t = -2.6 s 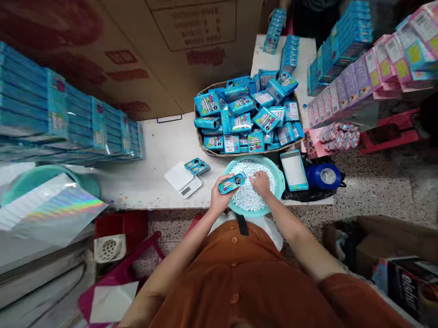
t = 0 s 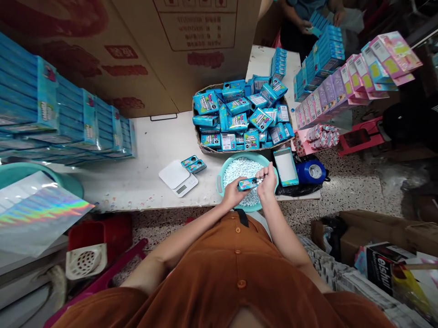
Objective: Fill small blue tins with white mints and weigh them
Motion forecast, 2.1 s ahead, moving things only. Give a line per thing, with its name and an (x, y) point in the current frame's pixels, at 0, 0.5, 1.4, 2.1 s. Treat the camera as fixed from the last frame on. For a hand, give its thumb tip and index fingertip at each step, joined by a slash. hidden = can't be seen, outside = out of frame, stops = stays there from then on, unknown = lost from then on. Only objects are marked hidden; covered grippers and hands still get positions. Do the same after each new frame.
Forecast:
small blue mint tin: (248, 183) (249, 184) (202, 175) (186, 158)
left hand: (249, 191)/(248, 180) (251, 187)/(254, 177) (210, 181)/(201, 175) (201, 174)/(191, 159)
right hand: (277, 162)/(269, 176) (277, 164)/(268, 178) (274, 164)/(269, 175) (258, 180)/(257, 185)

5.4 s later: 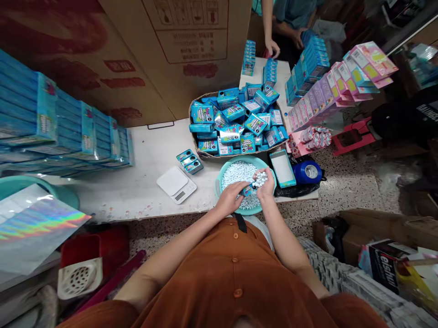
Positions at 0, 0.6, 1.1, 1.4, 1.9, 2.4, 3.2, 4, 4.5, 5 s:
small blue mint tin: (248, 190) (249, 185) (250, 182) (249, 181) (251, 180) (253, 187) (231, 180) (233, 185) (245, 186) (246, 184)
left hand: (241, 196)/(250, 183) (245, 192)/(252, 179) (247, 188)/(251, 175) (247, 187)/(251, 174) (247, 188)/(253, 175) (252, 192)/(253, 181) (232, 186)/(226, 179) (235, 189)/(233, 180) (244, 191)/(247, 181) (245, 190)/(250, 179)
right hand: (268, 166)/(261, 174) (274, 164)/(266, 174) (274, 162)/(264, 167) (274, 162)/(263, 168) (278, 162)/(265, 172) (276, 164)/(263, 170) (253, 169)/(252, 171) (249, 171)/(249, 177) (268, 162)/(264, 167) (266, 165)/(260, 172)

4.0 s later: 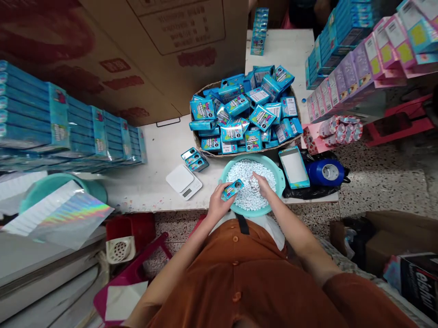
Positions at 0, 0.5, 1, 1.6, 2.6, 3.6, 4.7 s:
small blue mint tin: (233, 190) (246, 192) (246, 190) (249, 189) (251, 191) (251, 190) (201, 179)
left hand: (234, 194)/(232, 185) (244, 197)/(247, 186) (245, 196)/(250, 185) (249, 196)/(252, 183) (252, 196)/(255, 183) (250, 197)/(252, 185) (204, 183)/(200, 175)
right hand: (254, 172)/(253, 178) (272, 165)/(267, 171) (268, 171)/(261, 178) (274, 170)/(265, 174) (278, 173)/(265, 176) (274, 175)/(261, 171) (265, 172)/(256, 175)

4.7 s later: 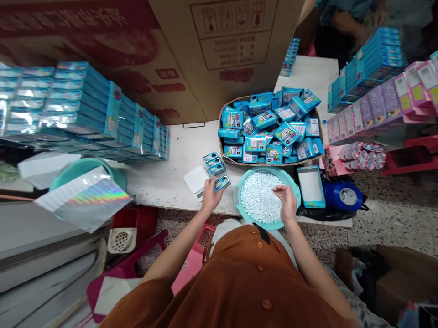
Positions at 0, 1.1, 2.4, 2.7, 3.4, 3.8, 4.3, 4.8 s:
small blue mint tin: (222, 183) (219, 173) stops
small blue mint tin: hidden (259, 145) (252, 192) (252, 195) (262, 203) (264, 205) (268, 206) (269, 204)
left hand: (224, 188)/(221, 180) (262, 151)/(260, 137) (255, 198)/(251, 189) (255, 200)/(253, 191) (261, 207)/(265, 198) (260, 207)/(269, 199) (263, 206)/(273, 200) (269, 209)/(272, 199)
right hand: (288, 187)/(278, 188) (270, 183)/(271, 177) (262, 187)/(261, 189) unknown

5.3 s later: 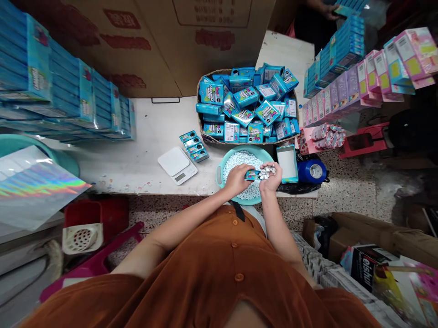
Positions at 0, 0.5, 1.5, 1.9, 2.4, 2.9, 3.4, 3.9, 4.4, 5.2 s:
small blue mint tin: (253, 175) (255, 176) (257, 175) (258, 176) (257, 170) (235, 171) (232, 173) (241, 179) (244, 181) (244, 179)
left hand: (253, 180)/(256, 170) (255, 181)/(257, 171) (256, 180)/(259, 171) (258, 177)/(259, 169) (258, 176)/(257, 168) (238, 175)/(234, 167) (235, 177)/(232, 169) (237, 183)/(241, 174) (244, 186)/(246, 177) (243, 184)/(247, 175)
right hand: (276, 164)/(270, 167) (278, 163)/(271, 168) (283, 159)/(270, 163) (282, 158)/(270, 159) (287, 159)/(272, 156) (251, 167)/(252, 166) (245, 171)/(247, 177) (269, 159)/(265, 163) (271, 162)/(261, 171) (269, 161)/(260, 169)

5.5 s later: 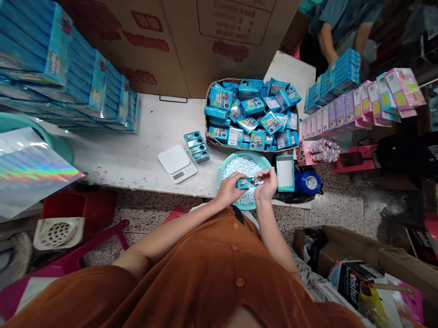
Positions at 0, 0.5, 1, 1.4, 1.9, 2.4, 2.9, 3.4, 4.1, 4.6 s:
small blue mint tin: (246, 183) (246, 181) (245, 180) (224, 176) (225, 179) (241, 185) (242, 184) (245, 186) (212, 176) (204, 161)
left hand: (245, 187)/(249, 179) (245, 185)/(248, 177) (245, 185)/(244, 177) (228, 180)/(223, 172) (228, 183)/(224, 174) (241, 189)/(242, 180) (241, 188)/(243, 179) (245, 190)/(245, 180) (216, 180)/(211, 172) (205, 165)/(203, 158)
right hand: (273, 166)/(264, 173) (270, 166)/(260, 172) (273, 167)/(262, 169) (237, 181)/(241, 176) (250, 173)/(247, 181) (272, 166)/(263, 172) (268, 167)/(259, 177) (276, 168)/(266, 179) (264, 169)/(259, 178) (250, 181)/(248, 184)

